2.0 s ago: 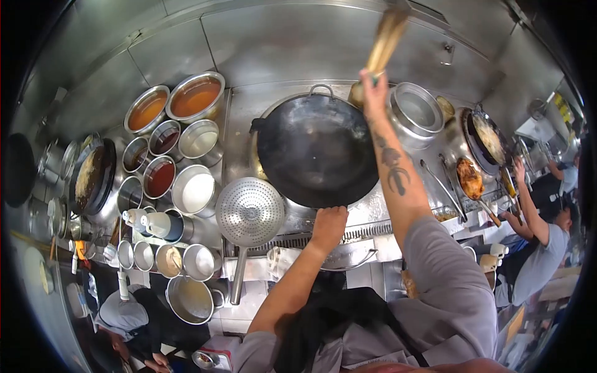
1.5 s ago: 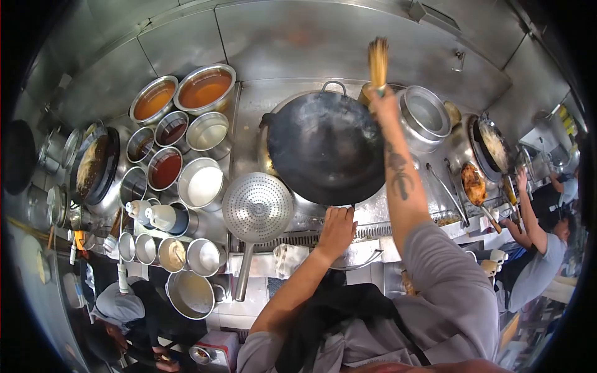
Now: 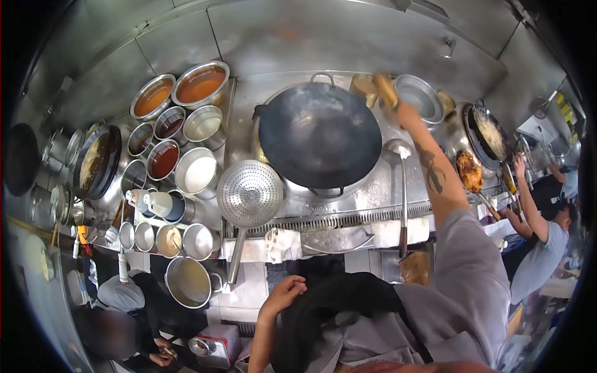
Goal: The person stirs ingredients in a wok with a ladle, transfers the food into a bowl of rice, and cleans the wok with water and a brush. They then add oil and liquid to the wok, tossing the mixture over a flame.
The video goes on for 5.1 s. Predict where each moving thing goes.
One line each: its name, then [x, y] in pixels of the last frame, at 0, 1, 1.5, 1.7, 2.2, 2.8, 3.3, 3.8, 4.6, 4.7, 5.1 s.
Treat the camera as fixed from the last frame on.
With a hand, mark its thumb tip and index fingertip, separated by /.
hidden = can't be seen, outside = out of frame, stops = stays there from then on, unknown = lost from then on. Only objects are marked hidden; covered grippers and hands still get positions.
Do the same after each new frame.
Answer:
bamboo wok brush: [388, 94] [399, 168] [387, 206] stops
long steel ladle: [404, 186] [404, 186] [408, 189] [417, 183] [417, 112] [194, 82] [165, 96] [199, 74] [366, 156] [374, 159] [359, 199]
left hand: [304, 285]/[305, 281] [317, 283]/[313, 277] [365, 275]/[361, 269] [360, 275]/[356, 270] [319, 284]/[315, 278] [251, 299]/[248, 298] [242, 301]/[242, 299] [258, 294]/[259, 295] [288, 319]/[289, 320] [288, 326]/[288, 328] [280, 335]/[277, 335]
right hand: [390, 114]/[395, 111] [404, 184]/[404, 183] [401, 243]/[409, 227] [414, 232]/[415, 230] [416, 176]/[417, 177] [209, 95]/[211, 98] [177, 81]/[180, 80] [236, 60]/[232, 63] [377, 166]/[373, 167] [383, 177]/[377, 178] [383, 220]/[384, 223]

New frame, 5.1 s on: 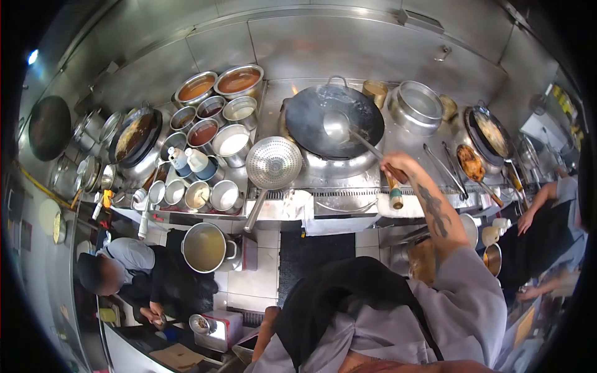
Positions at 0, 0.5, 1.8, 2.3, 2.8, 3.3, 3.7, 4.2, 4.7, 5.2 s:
long steel ladle: [361, 141] [358, 152] [376, 156] [364, 159] [360, 148] [362, 155] [384, 144] [388, 157] [354, 141] [386, 141]
left hand: [283, 312]/[280, 312] [269, 313]/[268, 315] [294, 315]/[294, 317] [294, 325]/[291, 327] [277, 321]/[275, 321] [274, 316]/[272, 315] [283, 327]/[280, 327] [282, 325]/[280, 325] [287, 327]/[285, 328] [286, 331]/[283, 331]
right hand: [383, 166]/[384, 170] [373, 181]/[375, 182] [401, 186]/[398, 178] [394, 187]/[396, 190] [378, 176]/[381, 178] [394, 183]/[393, 177] [399, 173]/[401, 174] [405, 186]/[407, 191] [368, 161]/[370, 166] [395, 172]/[396, 177]

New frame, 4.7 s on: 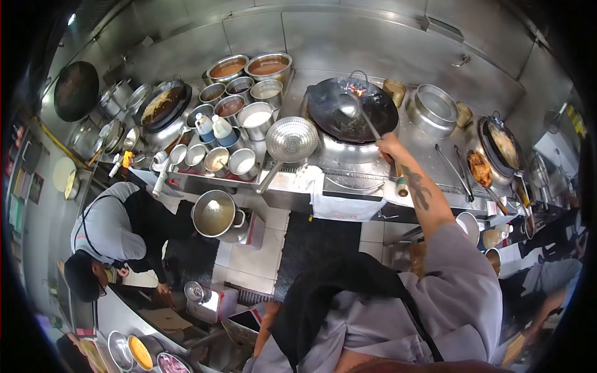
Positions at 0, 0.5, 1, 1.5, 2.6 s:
long steel ladle: [368, 122] [395, 123] [384, 138] [386, 132] [389, 122]
right hand: [378, 142]/[380, 147] [401, 152]/[402, 157] [392, 162]/[391, 167] [390, 155]/[390, 159] [391, 144]/[391, 148]

